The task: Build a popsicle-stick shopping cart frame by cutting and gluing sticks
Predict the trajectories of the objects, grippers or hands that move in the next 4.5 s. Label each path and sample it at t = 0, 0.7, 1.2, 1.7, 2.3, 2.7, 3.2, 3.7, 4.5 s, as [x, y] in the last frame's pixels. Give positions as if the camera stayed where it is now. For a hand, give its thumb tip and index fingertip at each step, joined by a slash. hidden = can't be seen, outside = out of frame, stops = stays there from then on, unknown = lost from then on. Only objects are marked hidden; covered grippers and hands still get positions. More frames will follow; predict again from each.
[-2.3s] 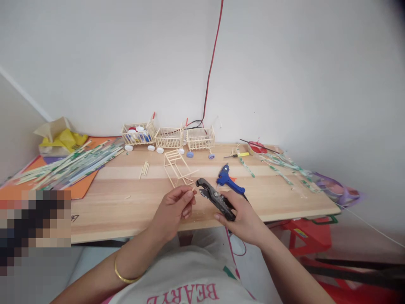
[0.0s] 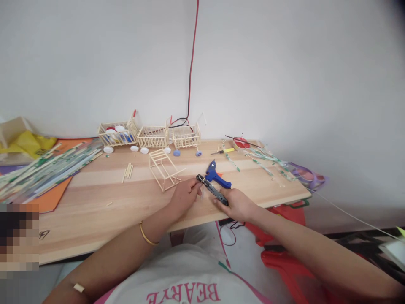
black cutting pliers: [213, 190] [237, 165] [237, 166] [236, 172] stops
unfinished wooden stick cart frame: [165, 170] [165, 170] [165, 170] [165, 170] [162, 168] [162, 166] [163, 164] stops
short wooden stick: [197, 184] [198, 183] [197, 181] [185, 183] [161, 160] [160, 161] [162, 160] stops
left hand: [202, 183]/[202, 193] [198, 184]/[203, 187] [197, 186]/[197, 181] [183, 187]/[184, 184] [153, 163]/[154, 170] [158, 161]/[159, 169] stops
right hand: [215, 200]/[222, 204] [233, 174]/[245, 178] [231, 169]/[235, 161] [193, 183]/[189, 185] [167, 158]/[167, 160] [165, 159]/[165, 162] [171, 154]/[175, 161] [166, 158]/[173, 167] [166, 159]/[170, 166]

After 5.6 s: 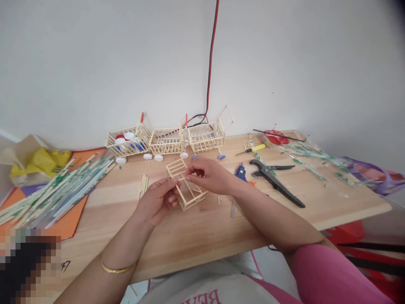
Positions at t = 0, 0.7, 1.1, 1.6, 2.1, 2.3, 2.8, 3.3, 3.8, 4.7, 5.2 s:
short wooden stick: [182, 178] hidden hidden [198, 164] [195, 220] [204, 228] [220, 241] [226, 240] [228, 239] [230, 229] [230, 229]
short wooden stick: [146, 185] [145, 180] [145, 180] [143, 178] [186, 209] [197, 215] [212, 223] [219, 225] [221, 226] [225, 220] [223, 219]
left hand: [178, 179]/[179, 186] [144, 185]/[143, 190] [140, 188]/[141, 191] [147, 181]/[146, 172] [194, 219]/[195, 219] [206, 222]/[205, 226] [224, 227]/[218, 229] [234, 237]/[225, 233] [235, 234]/[224, 235] [236, 231]/[234, 239] [236, 229]/[235, 227]
right hand: [187, 177]/[189, 178] [215, 170]/[210, 172] [205, 178]/[204, 181] [205, 169]/[199, 165] [194, 230]/[199, 219] [204, 236]/[209, 226] [227, 254]/[223, 245] [231, 257]/[232, 250] [232, 253]/[233, 249] [233, 243]/[225, 245] [251, 224]/[244, 218]

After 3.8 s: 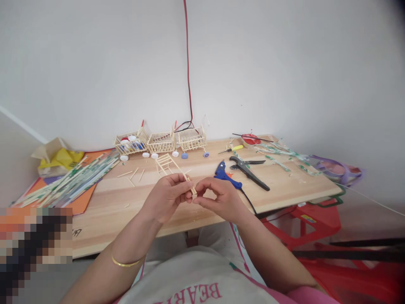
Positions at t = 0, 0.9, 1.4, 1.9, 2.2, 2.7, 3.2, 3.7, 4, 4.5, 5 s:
black cutting pliers: [248, 171] [248, 171] [248, 171] [249, 170] [253, 161] [226, 194] [223, 199] [220, 196] [217, 194] [215, 195] [213, 193]
short wooden stick: [193, 190] [197, 188] [198, 190] [198, 191] [200, 191] [205, 194] hidden hidden hidden hidden hidden
short wooden stick: [189, 183] [195, 183] [196, 185] [196, 185] [197, 185] [206, 191] [206, 193] [205, 191] [204, 189] stops
left hand: [196, 184]/[191, 188] [199, 187]/[199, 194] [202, 188]/[203, 191] [201, 189]/[202, 193] [202, 192]/[204, 196] [210, 200]/[211, 207] [210, 200]/[211, 209] [206, 196]/[208, 203] [204, 194]/[205, 200] stops
right hand: [196, 199]/[197, 197] [197, 194]/[195, 201] [216, 190]/[214, 191] [248, 178]/[250, 164] [252, 176]/[250, 167] [238, 212]/[225, 190] [232, 213]/[227, 197] [224, 211]/[228, 198] [221, 211]/[223, 194] [218, 204]/[225, 197] [217, 202]/[227, 198]

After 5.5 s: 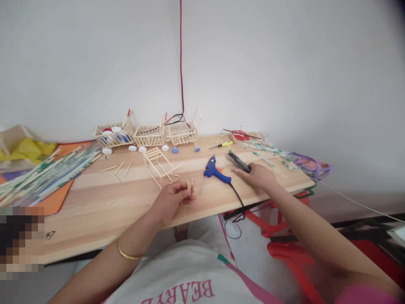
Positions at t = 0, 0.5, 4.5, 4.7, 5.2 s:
blue hot glue gun: [215, 171] [215, 171] [206, 177] [205, 180] [205, 185]
short wooden stick: [192, 187] [192, 181] [157, 165] [156, 167] [158, 170]
left hand: [194, 190]/[193, 190] [195, 184]/[194, 183] [160, 169]/[160, 169] stops
right hand: [234, 169]/[248, 172] [227, 166]/[230, 158] [201, 190]/[203, 194] [200, 196]/[198, 195] [195, 201]/[198, 198]

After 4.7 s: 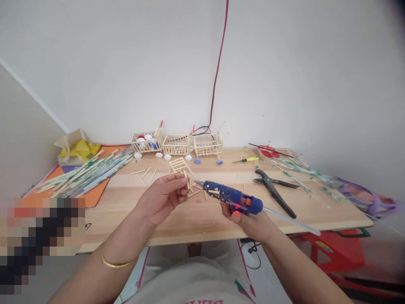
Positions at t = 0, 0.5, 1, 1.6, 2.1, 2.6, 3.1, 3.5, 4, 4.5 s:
blue hot glue gun: [231, 197] [229, 201] [227, 200] [233, 184] [234, 173] stops
short wooden stick: [187, 179] [189, 182] [190, 180] [190, 178] [186, 182] [181, 169] [180, 170] [181, 171] [180, 170] hidden
left hand: [189, 181]/[187, 183] [190, 180]/[188, 182] [190, 179]/[188, 183] [191, 181]/[188, 172] [194, 192]/[189, 176] [174, 170]/[171, 173] [180, 175]/[180, 179] [180, 174]/[179, 179] [180, 168]/[182, 173] [185, 168]/[182, 171]
right hand: [232, 218]/[226, 214] [226, 222]/[226, 217] [225, 217]/[227, 215] [232, 180]/[229, 178] [196, 188]/[192, 190] [187, 166]/[189, 170] [185, 167]/[188, 172] stops

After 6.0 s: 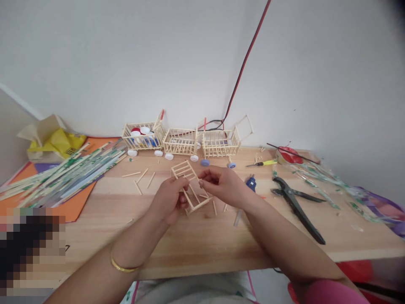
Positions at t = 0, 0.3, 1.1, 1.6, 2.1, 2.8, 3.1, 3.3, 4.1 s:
unfinished wooden stick cart frame: [191, 187] [191, 187] [191, 188] [193, 190] [197, 190] stops
left hand: [192, 183]/[186, 186] [192, 178]/[188, 185] [188, 176]/[190, 178] [191, 177]/[193, 178] [184, 173]/[188, 182] [189, 181]/[186, 190] [184, 174]/[189, 185] [189, 181]/[188, 189] [188, 182]/[184, 190]
right hand: [201, 184]/[199, 184] [200, 185]/[198, 184] [199, 184]/[198, 183] [192, 174]/[199, 181] [196, 173]/[204, 181] [197, 172]/[203, 179] [198, 172]/[205, 178] [199, 172]/[207, 179] [199, 174]/[202, 179]

